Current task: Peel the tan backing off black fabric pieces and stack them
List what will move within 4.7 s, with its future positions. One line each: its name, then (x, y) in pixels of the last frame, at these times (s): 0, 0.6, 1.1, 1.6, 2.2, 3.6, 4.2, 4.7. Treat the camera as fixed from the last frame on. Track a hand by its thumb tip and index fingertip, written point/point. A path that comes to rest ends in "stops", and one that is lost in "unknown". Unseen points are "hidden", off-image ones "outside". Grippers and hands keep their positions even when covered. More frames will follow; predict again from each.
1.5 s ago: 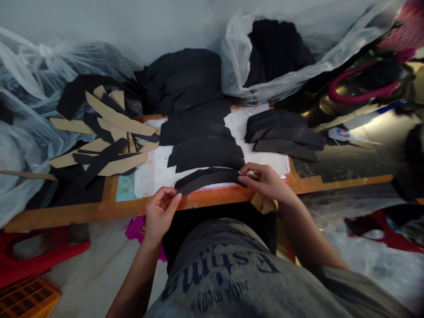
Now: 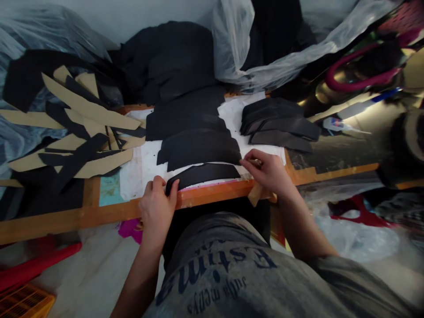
bunch of tan backing strips: (258, 191) (248, 195) (253, 204) (318, 180) (213, 202) (237, 213) (253, 195) (259, 187)
black adhesive fabric strip: (204, 172) (201, 175) (209, 177) (281, 142) (289, 143) stops
curved black fabric piece: (204, 174) (200, 177) (209, 180) (282, 144) hidden hidden hidden hidden
tan-backed fabric strip: (105, 164) (105, 164) (105, 164) (114, 161) hidden (22, 272) hidden hidden
black adhesive fabric strip: (79, 161) (79, 161) (79, 161) (96, 151) (150, 171) (204, 223) (158, 195) (137, 202)
left hand: (174, 181)/(164, 185) (180, 187)/(171, 180) (209, 191)/(207, 169) (96, 164)/(86, 151) (145, 182)/(142, 164) (204, 186)/(211, 181) (150, 191)/(150, 190) (130, 201)/(122, 204)
right hand: (240, 161)/(244, 166) (228, 175)/(228, 166) (228, 176)/(225, 177) (301, 143)/(313, 135) (187, 178)/(185, 170) (227, 191)/(238, 185) (247, 158)/(249, 162) (274, 134)/(271, 150)

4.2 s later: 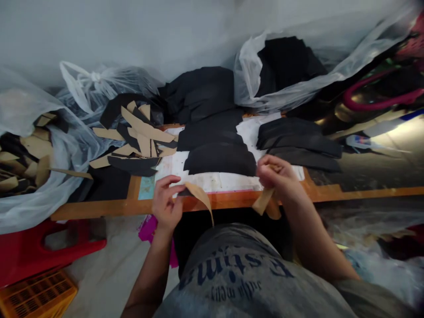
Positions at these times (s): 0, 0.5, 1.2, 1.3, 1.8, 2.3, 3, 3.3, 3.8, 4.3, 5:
bunch of tan backing strips: (267, 200) (274, 195) (231, 227) (238, 208) (263, 195) (266, 191) (253, 184) (249, 185) (255, 190) (257, 192) (299, 196)
black adhesive fabric strip: (187, 190) (174, 193) (210, 202) (206, 194) (221, 238) (231, 169) (225, 162) (226, 163) (225, 163) (226, 166) (256, 160)
left hand: (180, 189)/(181, 187) (167, 194)/(162, 194) (193, 204)/(199, 207) (184, 203)/(184, 205) (214, 191)/(228, 185) (206, 180)/(201, 175) (195, 166)/(192, 165) (195, 166)/(192, 166) (203, 170)/(195, 159) (199, 170)/(195, 167) (164, 169)/(164, 164)
right hand: (261, 167)/(264, 171) (285, 148)/(285, 162) (215, 181)/(220, 191) (248, 161)/(242, 172) (247, 196)/(248, 185) (259, 166)/(263, 172) (249, 169)/(252, 176) (247, 171)/(251, 177) (245, 174)/(256, 171) (255, 171)/(252, 166) (278, 166)/(282, 169)

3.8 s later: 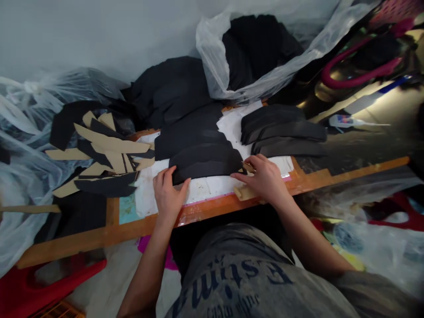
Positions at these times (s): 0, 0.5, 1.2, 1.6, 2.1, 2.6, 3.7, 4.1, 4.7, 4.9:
bunch of tan backing strips: (245, 189) (247, 191) (289, 191) (317, 170) (206, 212) (210, 205) (247, 239) (248, 245) (250, 251) (250, 250)
black adhesive fabric strip: (208, 168) (209, 172) (241, 162) (284, 151) (299, 159) stops
black adhesive fabric strip: (106, 185) (106, 185) (106, 185) (105, 185) (176, 186) (176, 187) (215, 212) (224, 236) (216, 225) (213, 222)
left hand: (187, 177)/(176, 167) (183, 178)/(179, 174) (143, 184)/(142, 178) (130, 183)/(132, 179) (176, 193)/(174, 186) (155, 191)/(164, 178) (208, 214)/(223, 210) (210, 217)/(221, 214) (209, 218)/(213, 221) (205, 218)/(211, 223)
right hand: (233, 173)/(243, 168) (242, 168)/(239, 164) (265, 162)/(269, 163) (290, 150)/(301, 140) (182, 187)/(191, 193) (192, 180)/(199, 180) (213, 204)/(223, 205) (215, 207)/(219, 206) (215, 210)/(218, 211) (214, 213)/(217, 206)

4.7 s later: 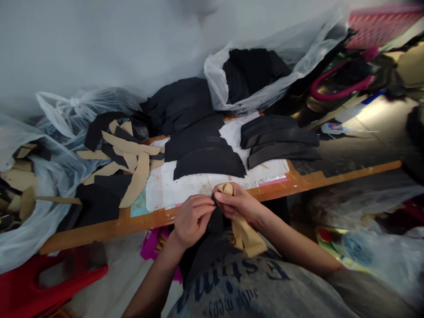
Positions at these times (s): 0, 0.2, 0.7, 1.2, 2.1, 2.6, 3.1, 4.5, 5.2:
bunch of tan backing strips: (245, 232) (246, 233) (239, 235) (288, 183) (239, 224) (239, 226) (237, 233) (251, 194) (243, 187)
black adhesive fabric strip: (216, 210) (214, 209) (211, 212) (202, 190) (195, 188) (201, 198) (209, 210) (213, 171) (213, 165)
left hand: (210, 207)/(214, 208) (207, 207)/(212, 209) (202, 208)/(213, 203) (169, 202)/(171, 196) (169, 194)/(155, 183) (184, 209)/(196, 194) unknown
right hand: (215, 197)/(219, 202) (215, 201)/(218, 198) (219, 195)/(218, 194) (283, 160)/(288, 160) (225, 201)/(235, 205) (223, 208)/(232, 209) (223, 218)/(233, 213) (246, 171)/(252, 175) (239, 170)/(243, 178)

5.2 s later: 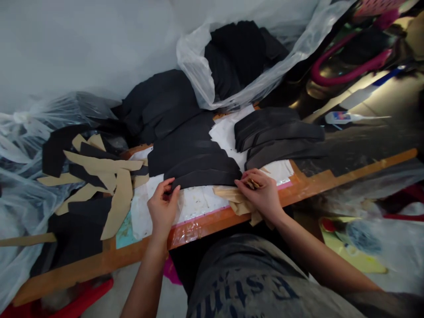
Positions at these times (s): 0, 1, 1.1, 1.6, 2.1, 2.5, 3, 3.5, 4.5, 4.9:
bunch of tan backing strips: (242, 200) (236, 201) (233, 200) (319, 173) (261, 241) (240, 239) (236, 244) (236, 225) (240, 266) (265, 213)
black adhesive fabric strip: (205, 178) (201, 176) (201, 176) (279, 154) (292, 163) stops
tan-backed black fabric strip: (119, 204) (119, 204) (119, 204) (121, 194) (159, 195) (170, 212) (193, 206) (195, 191) (204, 219) (190, 218)
left hand: (178, 186)/(173, 179) (179, 186)/(174, 183) (179, 190)/(173, 190) (127, 205)/(110, 199) (141, 219)/(140, 215) (159, 225)/(164, 225) (185, 221)/(190, 214) (192, 198)/(187, 187) (207, 224)/(209, 231) (146, 237)/(149, 241)
right hand: (236, 180)/(242, 188) (232, 183)/(231, 168) (228, 184)/(227, 172) (302, 150)/(302, 145) (235, 202)/(236, 206) (209, 208)/(213, 209) (208, 211)/(211, 214) (216, 193)/(218, 192) (213, 220)/(219, 220) (267, 163)/(270, 173)

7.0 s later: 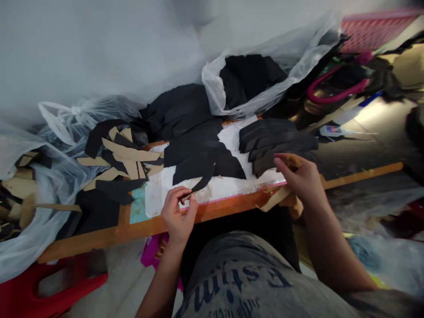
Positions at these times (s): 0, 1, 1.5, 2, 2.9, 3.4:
bunch of tan backing strips: (286, 198) (240, 233) (276, 203) (254, 221) (248, 196) (248, 197)
tan-backed black fabric strip: (203, 180) (211, 199) (201, 203) (212, 186) (213, 169) (210, 167)
left hand: (192, 196)/(191, 192) (213, 214)/(228, 209) (175, 200)/(174, 196) (184, 184)/(182, 178) (188, 174)/(185, 174) (194, 176)/(175, 165)
right hand: (271, 161)/(271, 158) (222, 201)/(226, 204) (269, 168)/(277, 170) (233, 213)/(235, 205) (237, 171)/(234, 159) (235, 174)/(241, 166)

